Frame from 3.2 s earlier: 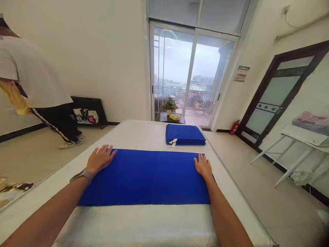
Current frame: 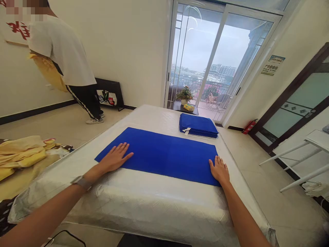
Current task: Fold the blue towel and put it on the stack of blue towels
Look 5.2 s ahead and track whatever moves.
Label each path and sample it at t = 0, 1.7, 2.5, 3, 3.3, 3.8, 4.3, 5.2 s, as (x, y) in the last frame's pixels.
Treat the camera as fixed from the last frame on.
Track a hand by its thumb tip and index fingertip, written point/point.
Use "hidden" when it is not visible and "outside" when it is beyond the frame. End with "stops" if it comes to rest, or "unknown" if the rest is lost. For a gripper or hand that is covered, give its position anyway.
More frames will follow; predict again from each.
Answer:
right hand: (210, 160)/(217, 157) (209, 173)/(216, 166) (209, 174)/(217, 166) (209, 170)/(217, 164) (165, 153)/(171, 147) (198, 159)/(205, 154) (209, 160)/(215, 156) (210, 161)/(215, 156)

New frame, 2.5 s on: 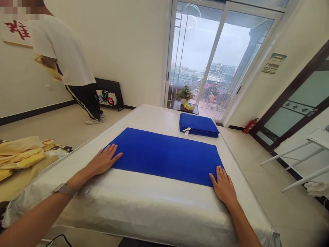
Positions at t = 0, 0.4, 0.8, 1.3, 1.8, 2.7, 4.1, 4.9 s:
left hand: (122, 156)/(119, 146) (118, 157)/(112, 146) stops
right hand: (210, 175)/(218, 167) (210, 171)/(218, 164) (165, 153)/(172, 147) (199, 159)/(206, 154) (210, 161)/(216, 156) (211, 162)/(217, 156) (209, 149)/(213, 145) (210, 148)/(213, 145)

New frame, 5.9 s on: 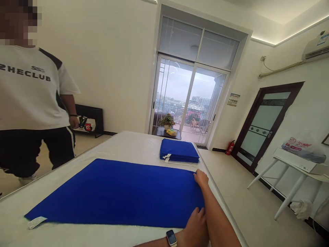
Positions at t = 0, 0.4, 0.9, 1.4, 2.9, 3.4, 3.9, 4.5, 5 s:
blue towel with white tag: (131, 191) (131, 191) (131, 191) (138, 194) (116, 198) (119, 194) (102, 213) (111, 243) (151, 246)
left hand: (213, 230)/(216, 227) (211, 226)/(210, 225) (219, 221)/(219, 220) (203, 212)/(202, 206) (58, 209)/(60, 206) (45, 206)/(43, 205) outside outside outside
right hand: (195, 174)/(196, 173) (198, 174)/(199, 174) (203, 172)/(204, 174) (190, 154)/(190, 154) (116, 155)/(115, 154) (138, 150)/(139, 148) (177, 163)/(173, 160) (207, 185)/(203, 179) (199, 144)/(194, 139)

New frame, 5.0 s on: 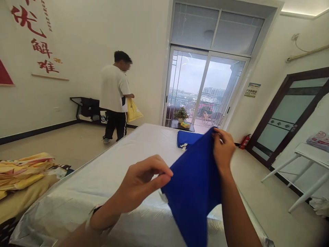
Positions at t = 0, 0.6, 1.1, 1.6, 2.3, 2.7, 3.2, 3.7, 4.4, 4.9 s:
blue towel with white tag: (194, 184) (168, 179) (172, 180) (172, 178) (171, 178) (172, 178) (172, 174) (169, 182) (175, 148) (170, 167)
left hand: (169, 176)/(171, 177) (141, 181)/(141, 184) (139, 181)/(141, 184) (140, 183)/(141, 184) (141, 183)/(141, 182) (140, 182)/(140, 181) (140, 180)/(140, 180) (132, 171)/(134, 167) (151, 121)/(151, 121) (146, 173)/(145, 174)
right hand: (218, 133)/(214, 129) (179, 185)/(176, 183) (197, 208)/(197, 211) (196, 213)/(195, 212) (199, 210)/(196, 215) (199, 211)/(194, 207) (203, 202)/(197, 201) (221, 198)/(216, 193) (214, 136)/(213, 136) (196, 186)/(193, 185)

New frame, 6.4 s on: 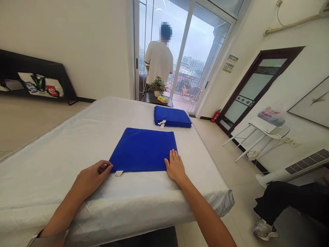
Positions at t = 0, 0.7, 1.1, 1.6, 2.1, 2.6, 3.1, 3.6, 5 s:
left hand: (114, 165)/(111, 166) (167, 159)/(167, 156) (146, 158)/(144, 147) (129, 164)/(124, 151) (130, 167)/(124, 151) (128, 167)/(122, 152) (171, 150)/(169, 143) (133, 148)/(127, 139) (131, 150)/(124, 141)
right hand: (166, 158)/(171, 151) (169, 158)/(171, 150) (168, 158)/(172, 150) (168, 159)/(173, 151) (167, 146)/(171, 141) (167, 147)/(171, 141) (167, 148)/(171, 142) (167, 148)/(172, 142) (167, 136)/(170, 132)

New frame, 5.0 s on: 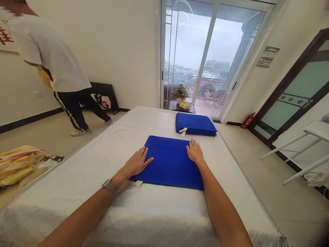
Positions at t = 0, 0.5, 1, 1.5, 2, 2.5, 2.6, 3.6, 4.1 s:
left hand: (152, 159)/(147, 149) (189, 150)/(188, 144) (163, 143)/(159, 137) (162, 142)/(157, 137) (162, 143)/(156, 137) (161, 143)/(155, 137) (161, 143)/(155, 137) (174, 142)/(167, 137) (183, 149)/(184, 144)

